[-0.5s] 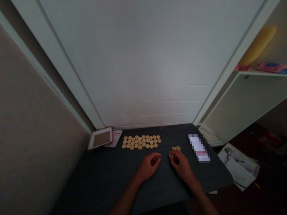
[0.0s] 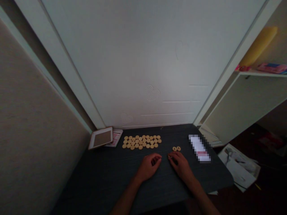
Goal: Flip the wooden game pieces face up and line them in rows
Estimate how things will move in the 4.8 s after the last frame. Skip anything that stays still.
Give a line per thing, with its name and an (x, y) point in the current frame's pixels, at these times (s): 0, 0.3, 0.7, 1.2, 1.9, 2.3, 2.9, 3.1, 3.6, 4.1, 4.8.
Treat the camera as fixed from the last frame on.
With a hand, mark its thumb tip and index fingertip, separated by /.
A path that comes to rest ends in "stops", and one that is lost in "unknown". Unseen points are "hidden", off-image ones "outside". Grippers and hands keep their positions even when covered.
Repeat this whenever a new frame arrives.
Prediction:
round wooden game piece: (170, 156) (170, 149) (171, 150) (171, 150) (170, 150) hidden hidden hidden (171, 149) stops
round wooden game piece: (160, 141) (160, 141) (160, 141) (160, 141) (160, 141) (160, 141) (160, 141) (160, 142) (165, 162) stops
left hand: (161, 160)/(163, 160) (161, 160)/(162, 160) (161, 159)/(163, 160) (161, 159)/(163, 161) (149, 154)/(151, 153) (142, 155)/(144, 153) (143, 154)/(144, 153) (146, 157)/(148, 156) (153, 154)/(154, 150) (134, 153)/(135, 150) (132, 150)/(132, 142)
right hand: (170, 159)/(168, 156) (171, 153)/(169, 150) (172, 154)/(171, 150) (173, 154)/(171, 150) (173, 155)/(170, 151) (169, 152)/(166, 147) (161, 145)/(160, 143) (162, 143)/(160, 143) (167, 166)/(165, 163) stops

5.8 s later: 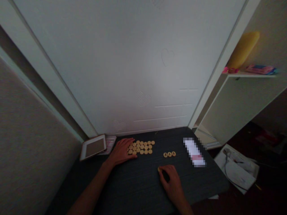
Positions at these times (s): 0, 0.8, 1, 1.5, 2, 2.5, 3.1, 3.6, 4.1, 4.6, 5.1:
round wooden game piece: (159, 169) (160, 169) (160, 169) (158, 162) (158, 163) (158, 164) (159, 164) (159, 163) (160, 164) stops
left hand: (137, 156)/(136, 141) (148, 157)/(147, 142) (150, 155)/(149, 141) (156, 165)/(157, 161) (159, 165)/(159, 163) (159, 165)/(159, 164) (158, 164)/(159, 162) (159, 165)/(160, 162) (159, 165)/(160, 164) (160, 169)/(161, 165) (160, 169)/(161, 164)
right hand: (161, 172)/(159, 169) (161, 172)/(159, 169) (161, 172)/(159, 169) (160, 166)/(158, 163) (161, 166)/(158, 163) (161, 166)/(158, 163) (160, 167)/(158, 161) (161, 166)/(159, 160) (159, 166)/(161, 164) stops

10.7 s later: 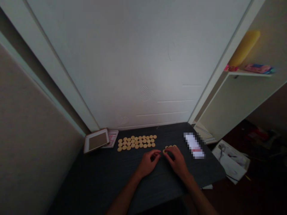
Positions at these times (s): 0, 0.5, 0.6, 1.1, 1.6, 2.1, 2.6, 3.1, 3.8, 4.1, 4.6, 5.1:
round wooden game piece: (155, 137) (155, 137) (155, 137) (155, 137) (155, 137) (157, 140) (159, 144) (159, 149) (157, 156) stops
left hand: (160, 156)/(162, 153) (159, 155)/(161, 153) (160, 156)/(161, 153) (160, 156)/(162, 155) (160, 157)/(162, 157) (157, 143)/(159, 138) (159, 147)/(163, 147) (155, 165)/(160, 163) (158, 158)/(160, 156) (159, 161)/(160, 156) (159, 158)/(160, 157) (159, 158)/(160, 157)
right hand: (165, 155)/(164, 152) (164, 153)/(162, 150) (167, 153)/(165, 148) (174, 156)/(172, 149) (175, 155)/(173, 149) (178, 154)/(175, 150) (178, 154)/(175, 151) (171, 159)/(167, 157) (163, 162)/(159, 157) stops

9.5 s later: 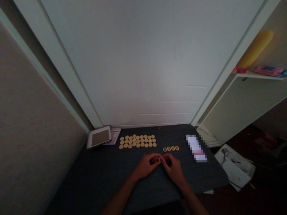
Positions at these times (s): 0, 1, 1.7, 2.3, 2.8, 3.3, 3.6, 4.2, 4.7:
round wooden game piece: (161, 159) (160, 159) (161, 159) (161, 159) (161, 159) (161, 158) (160, 156) (158, 154) (160, 151)
left hand: (161, 163)/(163, 158) (160, 162)/(163, 157) (161, 162)/(163, 158) (160, 163)/(163, 158) (160, 163)/(163, 158) (162, 161)/(163, 157) (160, 159)/(161, 154) (159, 157)/(160, 153) (160, 154)/(160, 149)
right hand: (162, 159)/(162, 159) (163, 160)/(162, 159) (163, 159)/(162, 159) (162, 160)/(162, 160) (163, 159)/(162, 160) (164, 159)/(162, 159) (165, 159)/(163, 158) (169, 156)/(167, 156) (168, 156)/(166, 155)

